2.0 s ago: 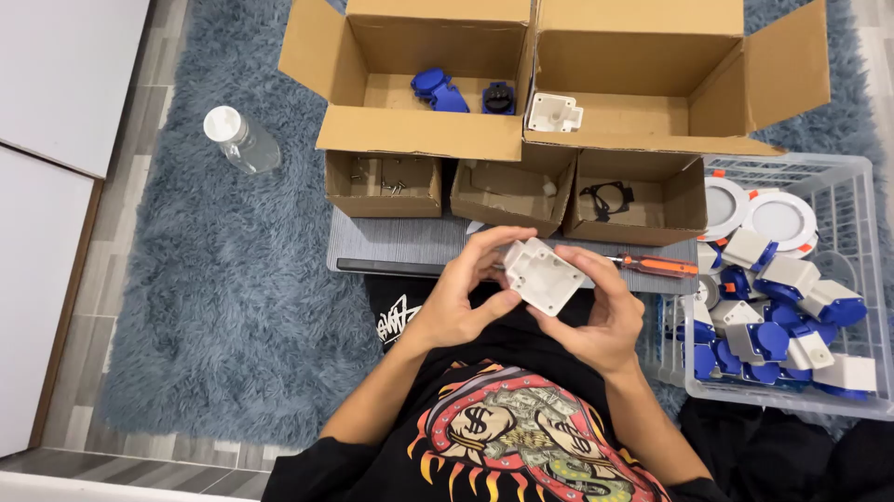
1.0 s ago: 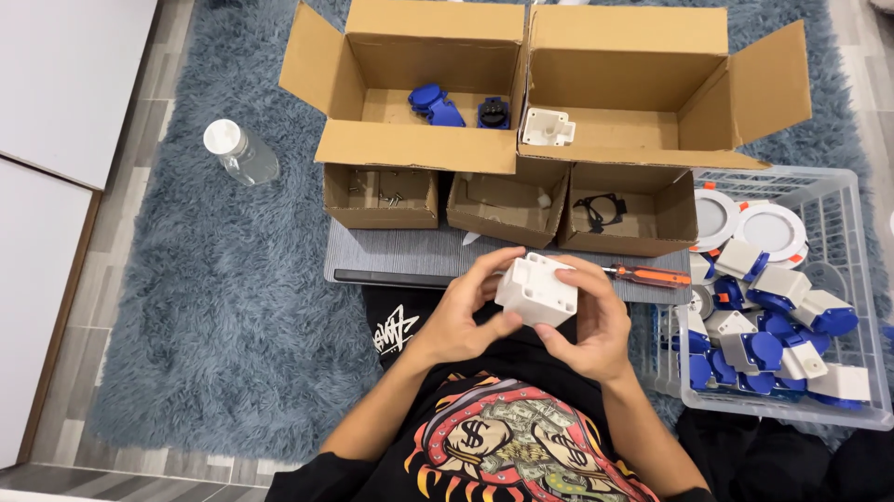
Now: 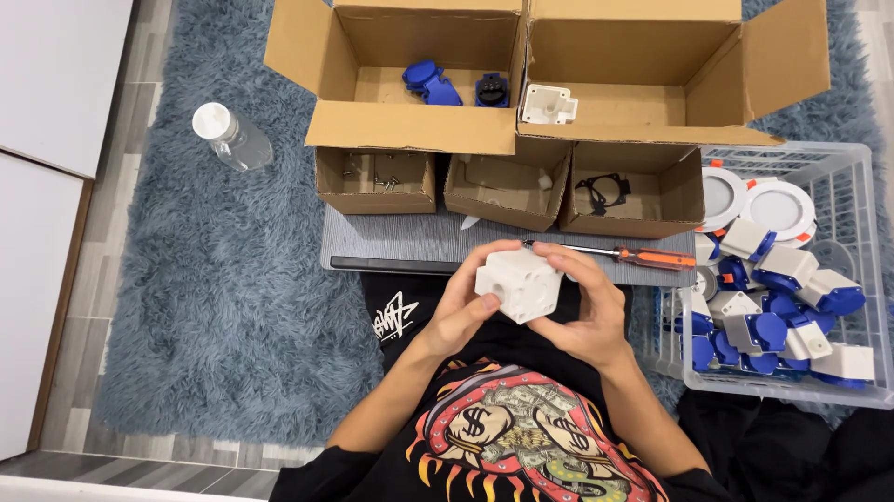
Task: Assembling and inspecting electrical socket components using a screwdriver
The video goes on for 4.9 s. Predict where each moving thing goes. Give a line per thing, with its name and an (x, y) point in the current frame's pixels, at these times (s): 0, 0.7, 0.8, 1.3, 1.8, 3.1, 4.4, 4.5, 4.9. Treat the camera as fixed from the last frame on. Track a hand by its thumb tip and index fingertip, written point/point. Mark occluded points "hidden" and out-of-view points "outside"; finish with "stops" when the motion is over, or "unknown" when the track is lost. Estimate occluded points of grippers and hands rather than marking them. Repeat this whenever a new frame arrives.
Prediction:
white square socket housing: (520, 284) (525, 285) (529, 289) (533, 290) (529, 289) (633, 80) (549, 72) stops
left hand: (494, 297)/(514, 244) (526, 340)/(499, 240) (526, 344)/(505, 247) (492, 289)/(524, 244) (488, 284)/(521, 245) (516, 270)/(505, 239) (513, 263)/(500, 243) (513, 263)/(500, 244) (497, 259)/(490, 242)
right hand: (516, 308)/(551, 256) (525, 333)/(555, 258) (527, 330)/(559, 258) (517, 320)/(557, 259) (512, 321)/(554, 259) (644, 129)/(656, 19) (596, 58)/(598, 16) (636, 67)/(642, 20) (862, 233)/(889, 209)

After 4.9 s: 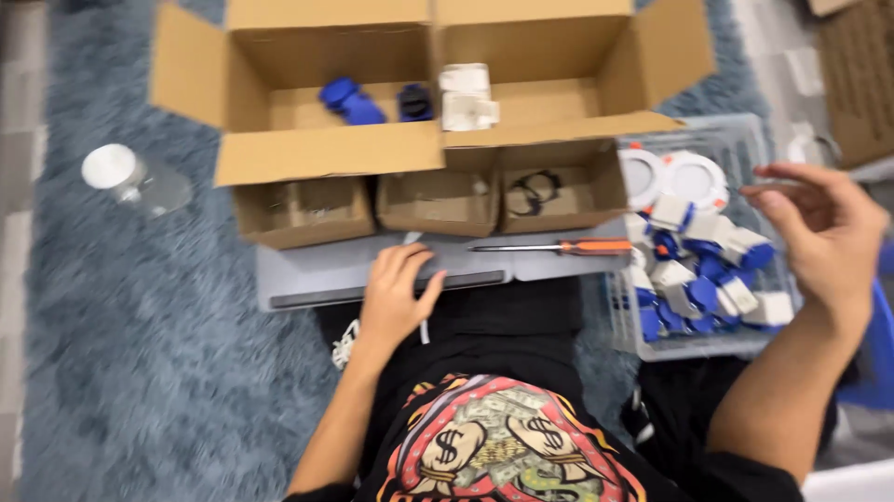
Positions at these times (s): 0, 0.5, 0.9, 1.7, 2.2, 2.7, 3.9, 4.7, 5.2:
white socket with blue cover: (672, 213) (672, 213) (673, 203) (565, 273) (451, 279) stops
small white threaded plug: hidden hidden hidden hidden hidden hidden (411, 291) (411, 288) (402, 273)
left hand: (442, 271)/(432, 255) (445, 267)/(437, 254) (451, 276)/(438, 255) (471, 312)/(457, 267) (454, 287)/(452, 265) (440, 279)/(448, 266) (442, 289)/(458, 269) (447, 282)/(456, 266) (443, 273)/(428, 260)
right hand: (761, 195)/(780, 171) (672, 242)/(703, 199) (665, 221)/(674, 182) (611, 277)/(565, 242) (454, 307)/(449, 255) (449, 299)/(449, 253) stops

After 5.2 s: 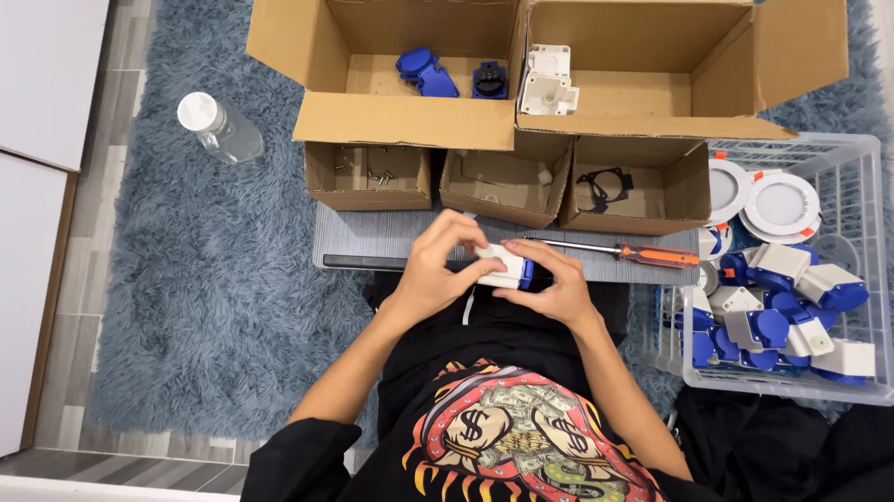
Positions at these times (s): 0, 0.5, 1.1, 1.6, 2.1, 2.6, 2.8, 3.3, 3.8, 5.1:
white socket with blue cover: (507, 269) (504, 267) (504, 268) (505, 268) (506, 269) (506, 269) (510, 270) (507, 268) (500, 257) (496, 253)
small white threaded plug: (482, 250) (460, 221) (469, 220) (459, 203) (497, 183) (502, 181) stops
orange-handled screwdriver: (627, 252) (627, 252) (627, 252) (627, 252) (627, 252) (627, 252) (627, 252) (627, 252) (627, 252) (628, 293)
left hand: (501, 261)/(487, 245) (449, 224)/(472, 203) (470, 232)/(456, 220) (465, 209)/(466, 195) (496, 195)/(501, 199) (506, 203)/(513, 199) (511, 240)/(517, 230) (525, 286)/(522, 256) (515, 283)/(508, 244) (516, 273)/(506, 241)
right hand: (498, 290)/(508, 246) (496, 290)/(506, 246) (497, 290)/(507, 247) (497, 291)/(508, 247) (496, 291)/(508, 246) (498, 290)/(510, 245) (500, 289)/(513, 247) (535, 300)/(552, 261) (644, 272)/(671, 247) (664, 304)/(664, 292)

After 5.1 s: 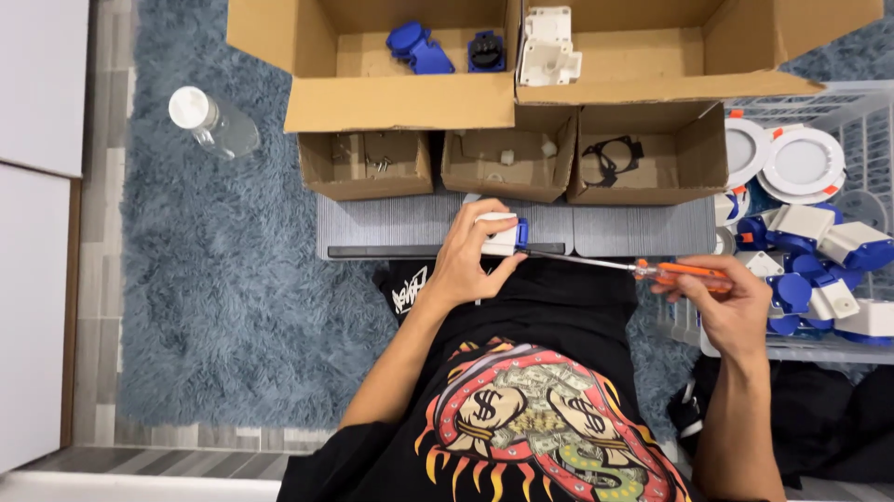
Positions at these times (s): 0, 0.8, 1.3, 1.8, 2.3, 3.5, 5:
right hand: (680, 277)/(680, 264) (661, 292)/(671, 268) (671, 265)/(652, 276) (660, 290)/(670, 271) (664, 280)/(666, 271) (665, 279)/(666, 271) (685, 255)/(660, 267)

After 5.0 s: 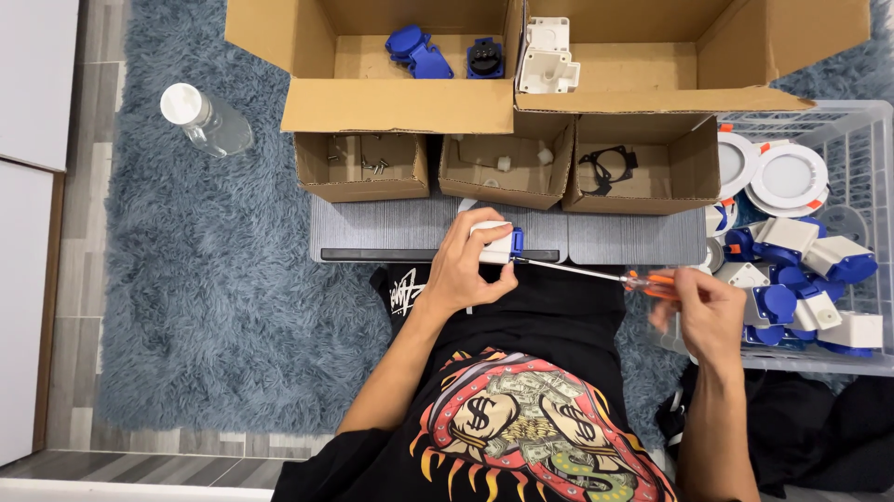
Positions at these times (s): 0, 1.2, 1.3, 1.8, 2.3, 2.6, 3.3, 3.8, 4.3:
orange-handled screwdriver: (630, 280) (633, 277) (635, 282) (651, 277) (642, 274) (635, 272) (654, 265) (650, 270) (658, 269)
left hand: (510, 260)/(505, 228) (512, 260)/(506, 227) (514, 261)/(509, 230) (510, 257)/(515, 239) (517, 252)/(513, 233) (517, 253)/(509, 230) (521, 261)/(509, 241) (528, 268)/(513, 241) (459, 218)/(469, 228)
right hand: (677, 265)/(653, 276) (659, 294)/(660, 269) (667, 285)/(656, 274) (679, 291)/(683, 275) (671, 287)/(673, 272) (663, 285)/(666, 271) (685, 278)/(689, 264) (683, 282)/(686, 267) (691, 281)/(692, 266)

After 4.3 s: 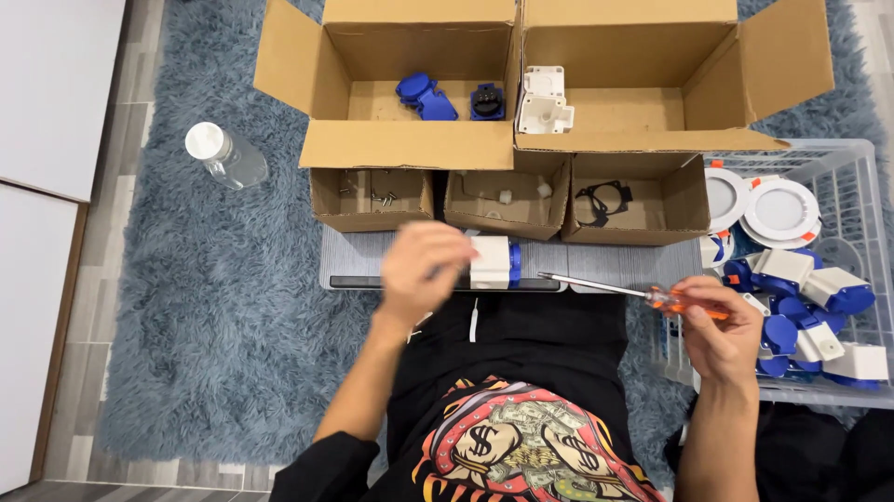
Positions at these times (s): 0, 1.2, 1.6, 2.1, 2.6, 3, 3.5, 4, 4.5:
orange-handled screwdriver: (657, 297) (648, 295) (639, 299) (631, 303) stops
left hand: (464, 246)/(474, 256) (528, 295)/(509, 266) (526, 300)/(517, 272) (525, 304)/(517, 276) (526, 304)/(518, 277) (525, 302)/(517, 277) (527, 300)/(523, 265) (526, 299)/(522, 266) (516, 294)/(522, 269)
right hand: (689, 308)/(689, 294) (704, 298)/(702, 293) (690, 300)/(690, 294) (674, 296)/(674, 304) (667, 316)/(674, 302) (656, 329)/(664, 298) (665, 312)/(663, 304) (661, 309)/(662, 302) (661, 304)/(655, 297)

